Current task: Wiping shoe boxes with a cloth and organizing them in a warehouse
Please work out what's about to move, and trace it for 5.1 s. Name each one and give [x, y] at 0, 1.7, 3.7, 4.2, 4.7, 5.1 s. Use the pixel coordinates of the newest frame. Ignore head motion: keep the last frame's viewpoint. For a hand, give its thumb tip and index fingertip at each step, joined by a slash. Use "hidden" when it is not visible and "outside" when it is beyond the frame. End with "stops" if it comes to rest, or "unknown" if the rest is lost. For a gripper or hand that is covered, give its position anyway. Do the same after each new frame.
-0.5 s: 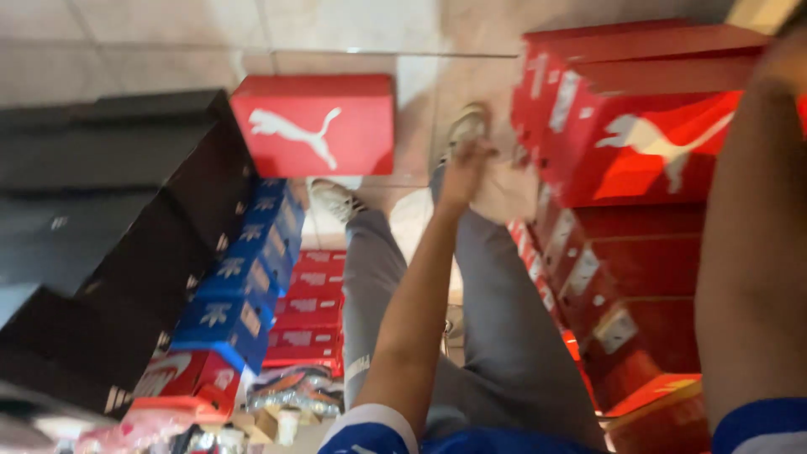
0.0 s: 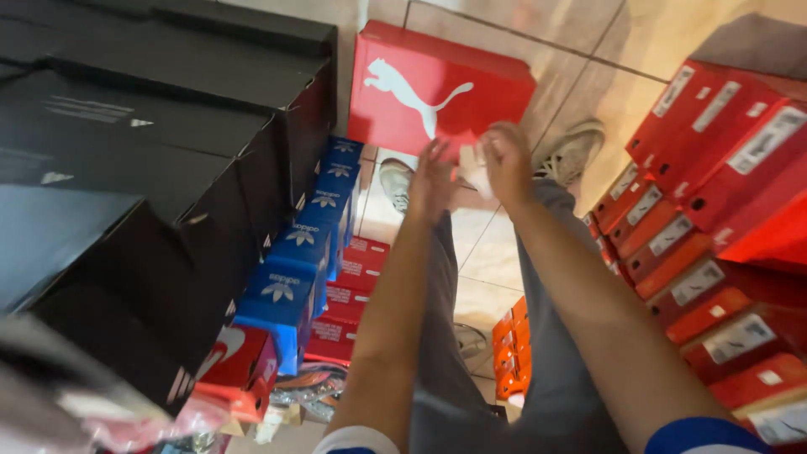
red Puma shoe box: [438, 96] [447, 95] outside [534, 8] outside [530, 40]
pale peach cloth: [475, 169] [472, 126] hidden hidden outside outside
left hand: [427, 153]/[437, 142] [367, 106]/[371, 112] outside [476, 24]/outside [475, 43]/[461, 25] [497, 93]/[520, 39]
right hand: [479, 145]/[481, 137] [458, 154]/[453, 125] unknown

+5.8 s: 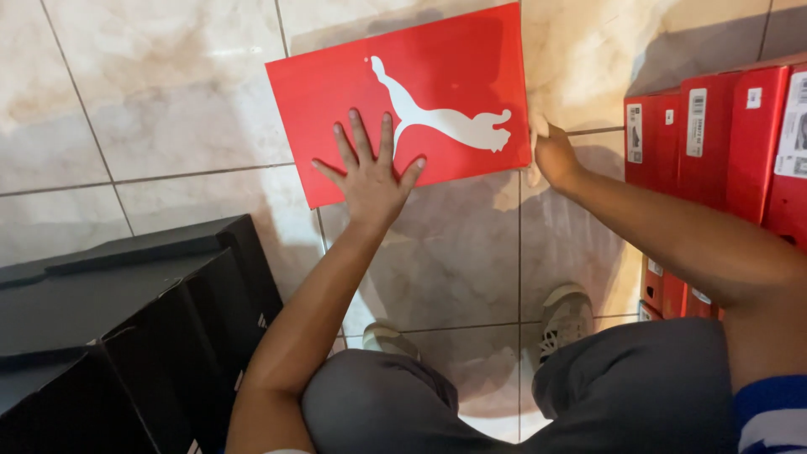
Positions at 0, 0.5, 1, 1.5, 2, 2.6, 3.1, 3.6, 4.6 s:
red Puma shoe box: [403, 106] [412, 93] [356, 133] [335, 135] [338, 131] [361, 117] [357, 116] [387, 104] [383, 102]
pale peach cloth: [537, 145] [589, 62] [353, 238] [303, 230] [302, 219] [335, 179] [359, 192] [483, 5] [476, 123]
left hand: [427, 161]/[385, 115] [405, 163]/[396, 111] [201, 158]/[207, 118] [110, 141]/[149, 98] [144, 143]/[178, 105] [159, 129]/[198, 101] [153, 129]/[194, 100] [189, 84]/[191, 31] [347, 132]/[343, 127]
right hand: [528, 137]/[521, 137] [595, 33]/[567, 52] [369, 239]/[348, 203] [326, 251]/[279, 240] [330, 245]/[286, 234] [377, 214]/[339, 183] [385, 205]/[354, 201] [465, 29]/[461, 14] [444, 97]/[467, 131]

